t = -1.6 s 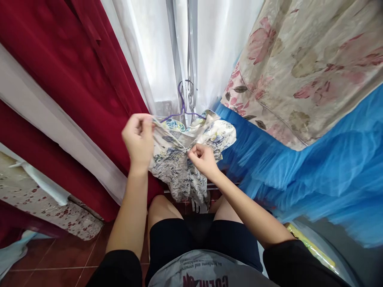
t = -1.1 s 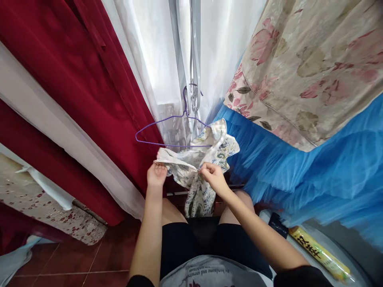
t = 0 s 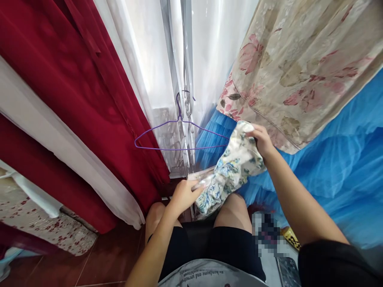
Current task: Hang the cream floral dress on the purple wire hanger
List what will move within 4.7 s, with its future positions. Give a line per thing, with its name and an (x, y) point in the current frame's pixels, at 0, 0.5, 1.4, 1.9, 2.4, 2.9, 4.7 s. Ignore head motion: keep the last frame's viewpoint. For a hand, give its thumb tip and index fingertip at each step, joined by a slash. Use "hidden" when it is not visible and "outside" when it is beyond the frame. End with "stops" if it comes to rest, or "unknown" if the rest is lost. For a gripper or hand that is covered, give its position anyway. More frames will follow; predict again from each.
cream floral dress: (230, 169) (188, 175) (206, 171) (209, 169) (202, 173) (186, 165) (197, 175)
purple wire hanger: (181, 132) (181, 132) (177, 134) (177, 134) (178, 135) (180, 130) (209, 119)
left hand: (205, 187)/(196, 196) (158, 171)/(150, 180) (142, 138)/(144, 137) (226, 191)/(213, 174) (171, 181)/(166, 188) (148, 130)/(153, 127) (148, 132)/(165, 134)
right hand: (243, 134)/(243, 135) (200, 132)/(201, 135) (202, 134)/(203, 135) (201, 135)/(204, 137) (203, 135)/(204, 135) (202, 135)/(202, 137) (254, 140)/(252, 146)

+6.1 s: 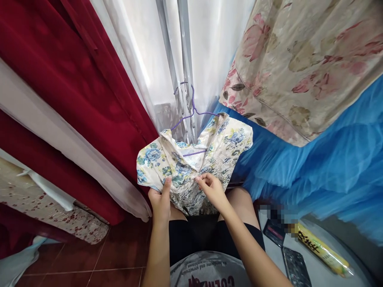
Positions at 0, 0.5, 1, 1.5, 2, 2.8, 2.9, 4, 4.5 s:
cream floral dress: (191, 174) (189, 173) (192, 174) (196, 166) (193, 167) (194, 166) (195, 166) (199, 165) (195, 158)
left hand: (169, 177)/(163, 169) (169, 180)/(163, 173) (173, 187)/(154, 181) (205, 187)/(207, 185) (203, 189)/(204, 190) (207, 198)/(208, 201) (207, 200)/(208, 203) (197, 132)/(201, 131) (140, 125)/(143, 131)
right hand: (197, 178)/(199, 182) (195, 177)/(197, 183) (204, 184)/(208, 193) (207, 186)/(209, 193) (204, 172)/(204, 178) (203, 142)/(205, 148) (202, 139)/(204, 145) (205, 132)/(204, 138) (198, 154)/(202, 160)

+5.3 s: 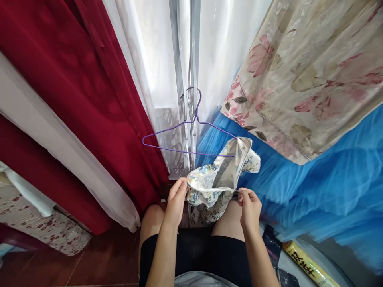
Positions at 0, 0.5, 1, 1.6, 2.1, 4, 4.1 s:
cream floral dress: (218, 183) (229, 204) (226, 242) (186, 175) (177, 173) (191, 175) (192, 176)
left hand: (186, 181)/(190, 185) (236, 200)/(234, 185) (199, 237)/(188, 237) (148, 155)/(147, 155) (169, 133)/(175, 128) (142, 152)/(148, 147) (142, 147)/(146, 142)
right hand: (241, 189)/(243, 192) (236, 195)/(220, 196) (258, 257)/(225, 245) (211, 153)/(204, 143) (200, 156)/(201, 161) (248, 143)/(226, 152) (241, 150)/(227, 156)

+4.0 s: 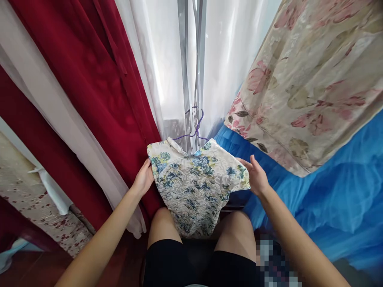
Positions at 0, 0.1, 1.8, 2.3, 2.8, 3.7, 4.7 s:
cream floral dress: (194, 182) (195, 182) hidden (191, 193) (190, 193) (193, 195) (194, 187)
purple wire hanger: (196, 138) (197, 138) hidden hidden (196, 148) (191, 152) (191, 152)
right hand: (247, 154)/(228, 161) (241, 160)/(228, 165) (255, 243)/(240, 250) (217, 206)/(214, 207) (205, 193)/(207, 202) (203, 215)/(206, 220) (200, 159)/(202, 163)

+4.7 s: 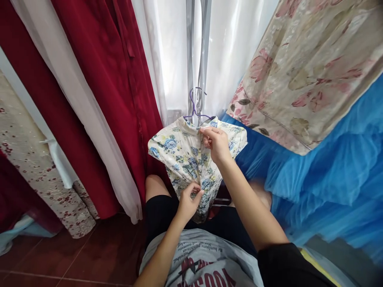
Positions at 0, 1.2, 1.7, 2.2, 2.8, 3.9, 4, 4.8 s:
cream floral dress: (194, 161) (194, 156) (202, 192) (197, 196) (199, 184) (188, 164) (193, 162) (192, 166)
purple wire hanger: (195, 117) (195, 117) (195, 117) (195, 117) (195, 117) (196, 126) (196, 125) (187, 122)
right hand: (201, 129)/(203, 134) (198, 164)/(202, 171) (204, 161)/(196, 168) (191, 183)/(189, 175) (216, 161)/(216, 156) (225, 153)/(230, 134) (233, 145)/(238, 132) unknown

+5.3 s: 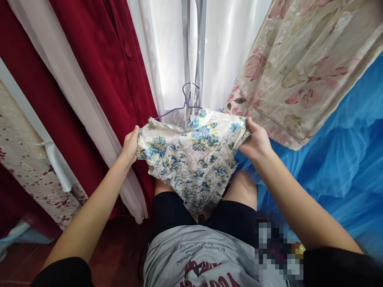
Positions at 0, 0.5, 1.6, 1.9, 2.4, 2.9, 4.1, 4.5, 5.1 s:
cream floral dress: (193, 159) (189, 160) (202, 163) (196, 155) (198, 167) (198, 165) (199, 161) (202, 160) (200, 165)
purple wire hanger: (186, 112) (164, 124) (220, 112) (203, 108) (200, 121) (205, 116) stops
left hand: (139, 124)/(146, 133) (159, 136)/(162, 130) (163, 127)/(178, 129) (168, 140)/(170, 136) (177, 163)/(174, 156) (193, 183)/(189, 176) (211, 192)/(213, 195) (206, 191)/(208, 191) (198, 118)/(201, 123)
right hand: (245, 115)/(229, 123) (219, 104)/(208, 115) (245, 133)/(243, 139) (234, 121)/(233, 128) (243, 134)/(236, 140) (214, 173)/(208, 183) (205, 135)/(206, 144) (205, 121)/(204, 130) (204, 138)/(206, 146)

